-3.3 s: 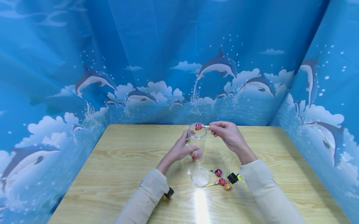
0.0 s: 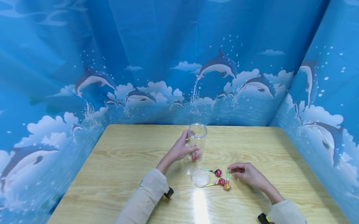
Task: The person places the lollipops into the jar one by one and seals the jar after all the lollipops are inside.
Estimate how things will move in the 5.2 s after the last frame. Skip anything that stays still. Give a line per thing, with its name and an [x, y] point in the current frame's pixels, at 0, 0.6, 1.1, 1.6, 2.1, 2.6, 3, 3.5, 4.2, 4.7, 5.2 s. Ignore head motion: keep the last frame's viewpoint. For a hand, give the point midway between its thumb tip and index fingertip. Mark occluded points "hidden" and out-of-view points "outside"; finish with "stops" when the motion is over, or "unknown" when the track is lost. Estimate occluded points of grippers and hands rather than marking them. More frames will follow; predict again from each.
orange lollipop with green stick: [227, 185] [227, 185] [228, 186] [229, 185] [230, 179] [232, 156] [229, 144] [220, 137] [206, 128] [199, 127] [197, 131]
right hand: [230, 173] [229, 178] [234, 183] [237, 183] [240, 178] [243, 158] [239, 146] [230, 138] [215, 128] [207, 126] [203, 126]

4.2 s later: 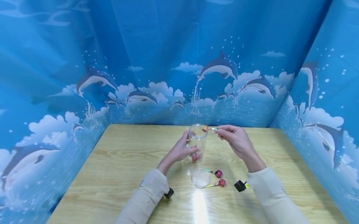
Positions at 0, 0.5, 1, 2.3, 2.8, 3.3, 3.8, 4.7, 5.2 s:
orange lollipop with green stick: [206, 129] [200, 127] [198, 132] hidden hidden hidden hidden hidden hidden
right hand: [216, 129] [208, 127] [203, 126] [220, 141] [224, 160] [220, 171] [222, 175] [221, 169] [227, 171]

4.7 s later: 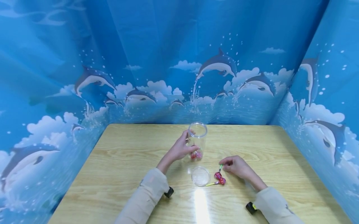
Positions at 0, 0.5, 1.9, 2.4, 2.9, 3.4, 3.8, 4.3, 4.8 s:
dark magenta lollipop with green stick: [218, 175] [217, 169] [222, 128] [213, 126] [203, 125] [198, 126] [195, 129] [197, 146] hidden
right hand: [221, 167] [227, 169] [234, 130] [225, 127] [214, 125] [208, 125] [204, 125] [199, 124] [207, 127]

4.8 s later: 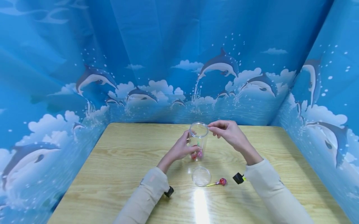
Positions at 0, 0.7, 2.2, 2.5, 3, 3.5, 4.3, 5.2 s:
red lollipop with yellow stick: [222, 182] [222, 182] [221, 181] [219, 177] [215, 173] [214, 173] [218, 171] [225, 167]
right hand: [208, 127] [227, 156] [223, 179] [224, 176] [220, 173] [214, 173] [221, 175] [232, 166]

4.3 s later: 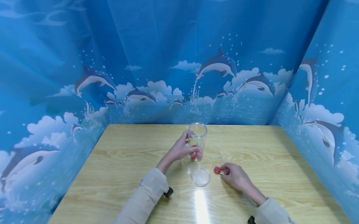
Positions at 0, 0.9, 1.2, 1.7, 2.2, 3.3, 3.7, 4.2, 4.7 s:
red lollipop with yellow stick: [218, 170] [224, 167] [225, 158] [226, 140] [217, 129] [199, 126] [198, 129] hidden hidden
right hand: [221, 174] [231, 166] [233, 157] [235, 140] [226, 128] [206, 122] [200, 122] [200, 122] [213, 140]

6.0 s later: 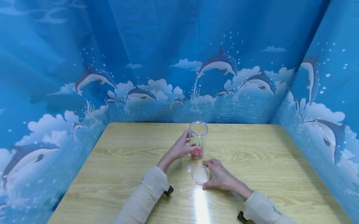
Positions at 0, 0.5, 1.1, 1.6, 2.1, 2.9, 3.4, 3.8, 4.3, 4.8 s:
clear round plastic jar lid: [201, 175] [202, 175] [220, 147] [218, 136] [217, 130] [202, 124] [199, 127] stops
right hand: [203, 175] [202, 175] [219, 146] [218, 134] [214, 128] [202, 124] [199, 126] [198, 127] [200, 128] [207, 133]

